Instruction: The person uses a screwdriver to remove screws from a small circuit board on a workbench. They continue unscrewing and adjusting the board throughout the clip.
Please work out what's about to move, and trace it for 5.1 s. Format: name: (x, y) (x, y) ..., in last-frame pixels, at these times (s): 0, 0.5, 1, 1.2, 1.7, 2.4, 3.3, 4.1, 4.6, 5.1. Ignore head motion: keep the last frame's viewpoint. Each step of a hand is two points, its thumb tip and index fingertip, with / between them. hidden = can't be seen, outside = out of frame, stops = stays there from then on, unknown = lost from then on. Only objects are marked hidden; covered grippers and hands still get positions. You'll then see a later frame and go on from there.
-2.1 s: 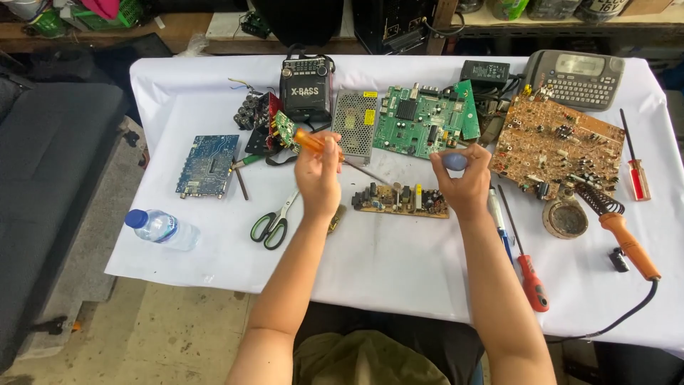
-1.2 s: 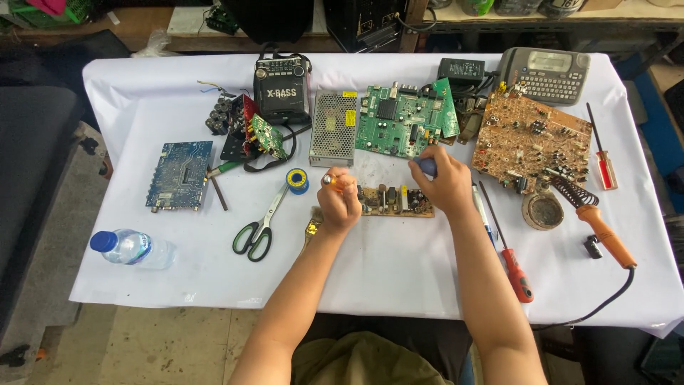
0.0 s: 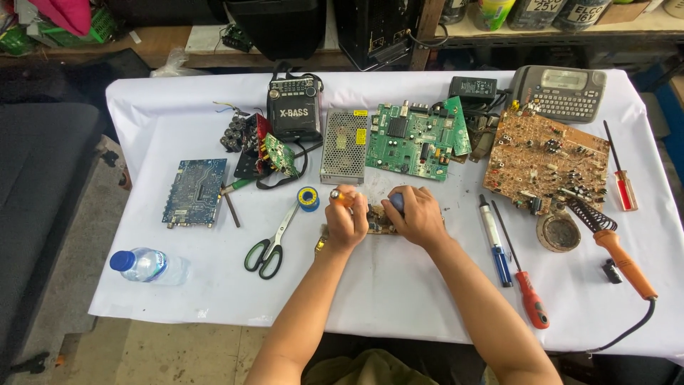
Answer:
orange-handled screwdriver: (344, 200) (348, 200) (351, 198) (348, 197) (340, 204) (340, 203) (343, 202) (350, 210) (350, 212) (334, 211)
stubby blue screwdriver: (397, 201) (400, 200) (395, 199) (402, 197) (409, 189) (425, 199) (421, 187) (436, 192) (486, 186) (472, 199)
small narrow brown circuit board: (384, 220) (386, 219) (386, 218) (384, 216) (384, 218) (382, 219) (388, 220) (394, 218) (404, 222) (403, 222)
left hand: (360, 195)/(356, 191) (362, 196)/(361, 188) (366, 196)/(363, 186) (362, 194)/(360, 184) (353, 197)/(350, 187) (353, 196)/(345, 183) (354, 197)/(341, 181) (364, 195)/(358, 178) (364, 194)/(360, 175) (343, 196)/(336, 172)
right hand: (383, 201)/(392, 196) (386, 199)/(396, 195) (382, 200)/(392, 195) (389, 196)/(399, 191) (400, 191)/(405, 184) (419, 202)/(428, 194) (418, 187)/(418, 180) (431, 193)/(433, 183) (513, 182)/(497, 179) (479, 185)/(474, 189)

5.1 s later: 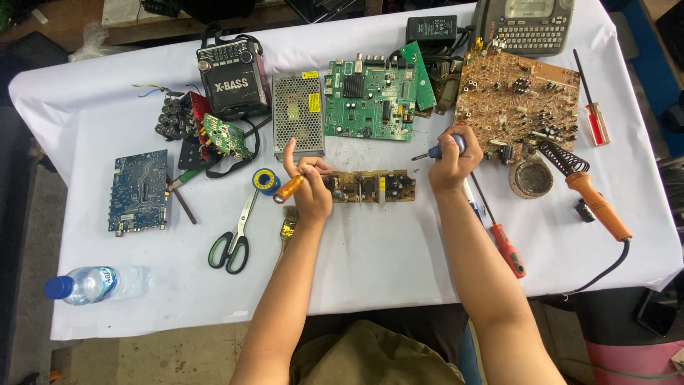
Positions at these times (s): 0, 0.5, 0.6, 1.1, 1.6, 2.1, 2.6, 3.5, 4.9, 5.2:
orange-handled screwdriver: (297, 184) (290, 180) (291, 177) (294, 195) (304, 176) (310, 167) (309, 166) (312, 173) (231, 185) (269, 191)
stubby blue screwdriver: (440, 150) (436, 155) (433, 156) (425, 154) (421, 152) (414, 151) (412, 158) (382, 165) (366, 166) (365, 162)
wooden paintbrush with red tip: (286, 232) (286, 232) (286, 232) (286, 232) (286, 232) (286, 232) (286, 232) (286, 232) (286, 232) (276, 249)
left hand: (303, 166)/(293, 141) (298, 165)/(284, 141) (299, 164)/(284, 139) (309, 175)/(300, 147) (322, 170)/(322, 149) (326, 166)/(334, 152) (315, 169)/(299, 141) (330, 171)/(326, 164) (233, 181)/(242, 167) (298, 214)/(267, 210)
right hand: (446, 134)/(442, 139) (421, 147)/(425, 151) (416, 151)/(421, 153) (410, 152)/(413, 155) (405, 150)/(408, 153) (401, 147)/(400, 151) (407, 162)/(402, 150) (367, 176)/(376, 155) (356, 174)/(362, 157) (355, 170)/(360, 154)

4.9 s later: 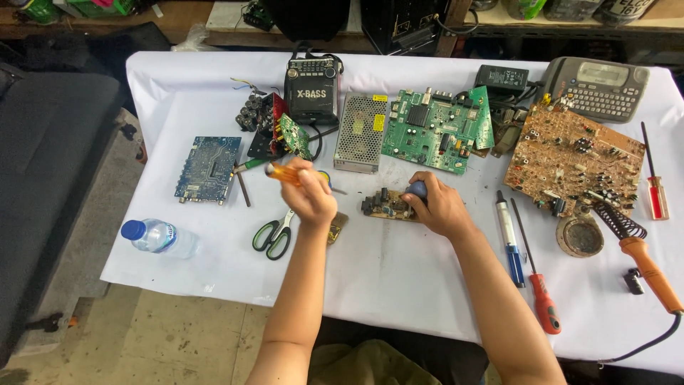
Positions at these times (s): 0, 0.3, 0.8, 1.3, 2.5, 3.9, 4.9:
orange-handled screwdriver: (297, 178) (325, 192) (331, 189) (361, 157) (360, 181) (368, 176) (364, 183)
wooden paintbrush with red tip: (333, 231) (320, 245) (315, 219) (319, 212) stops
left hand: (301, 174)/(309, 165) (346, 219)/(319, 209) (346, 205)/(325, 195) (370, 160)/(373, 163) (380, 180)/(366, 162) (380, 175)/(376, 162) (375, 184)/(375, 169)

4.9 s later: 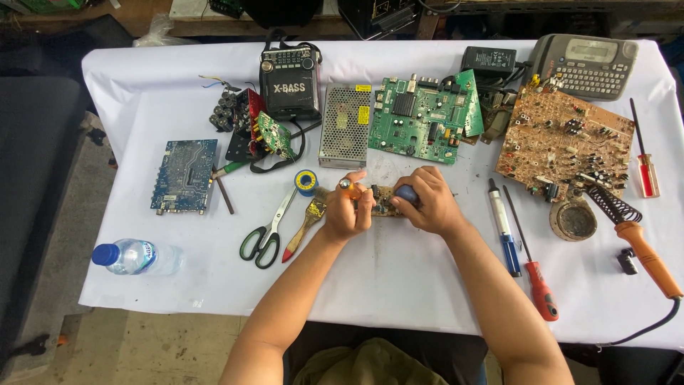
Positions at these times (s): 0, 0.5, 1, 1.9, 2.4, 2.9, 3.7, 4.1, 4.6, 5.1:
orange-handled screwdriver: (355, 191) (360, 192) (363, 194) (363, 192) (363, 187) (362, 185) (339, 179) (339, 183) (336, 179) (333, 179)
stubby blue screwdriver: (405, 194) (408, 189) (408, 190) (404, 186) (402, 184) (403, 184) (401, 189) (394, 196) stops
left hand: (366, 192)/(365, 176) (373, 193)/(371, 175) (376, 196)/(375, 177) (374, 195)/(373, 175) (374, 184)/(369, 169) (374, 186)/(370, 168) (352, 184)/(348, 164) (351, 188)/(350, 169) (347, 181)/(343, 161) (345, 179)/(341, 161)

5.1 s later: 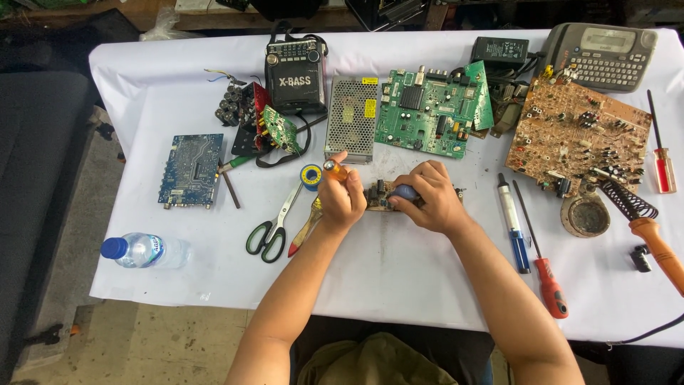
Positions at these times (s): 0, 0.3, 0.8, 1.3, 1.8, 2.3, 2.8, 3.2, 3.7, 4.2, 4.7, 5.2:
orange-handled screwdriver: (340, 174) (343, 174) (366, 191) (375, 196) (376, 191) (364, 188) (375, 183) (381, 181) (365, 186) (373, 184) (370, 183) (366, 182)
stubby blue screwdriver: (403, 192) (402, 192) (409, 192) (414, 190) (418, 188) (428, 184) (429, 183) (429, 184) (426, 183) (417, 182) (414, 180) (412, 179)
left hand: (352, 175)/(347, 156) (353, 174)/(349, 158) (379, 188)/(379, 174) (388, 195)/(390, 178) (387, 195)/(390, 178) (378, 189)/(378, 172) (389, 188)/(385, 169) (388, 194)/(375, 169) (377, 185)/(377, 179) (385, 183)/(385, 177) (382, 181)/(383, 177) (379, 181)/(381, 174)
right hand: (390, 196)/(395, 186) (390, 196)/(395, 185) (395, 196)/(400, 187) (399, 191)/(404, 185) (405, 190)/(409, 183) (414, 185)/(416, 177) (415, 185)/(417, 177) (416, 186)/(418, 178) (414, 185)/(416, 175) (405, 185)/(411, 172) (400, 184)/(409, 172) (397, 183)/(408, 172)

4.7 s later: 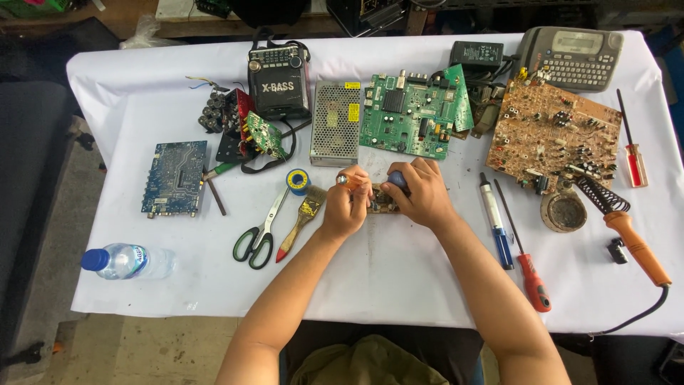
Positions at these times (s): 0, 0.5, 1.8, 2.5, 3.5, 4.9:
right hand: (383, 184)/(391, 173) (380, 183)/(391, 172) (396, 182)/(385, 158) (389, 177)/(388, 159) (382, 187)/(384, 163) (390, 176)/(400, 153)

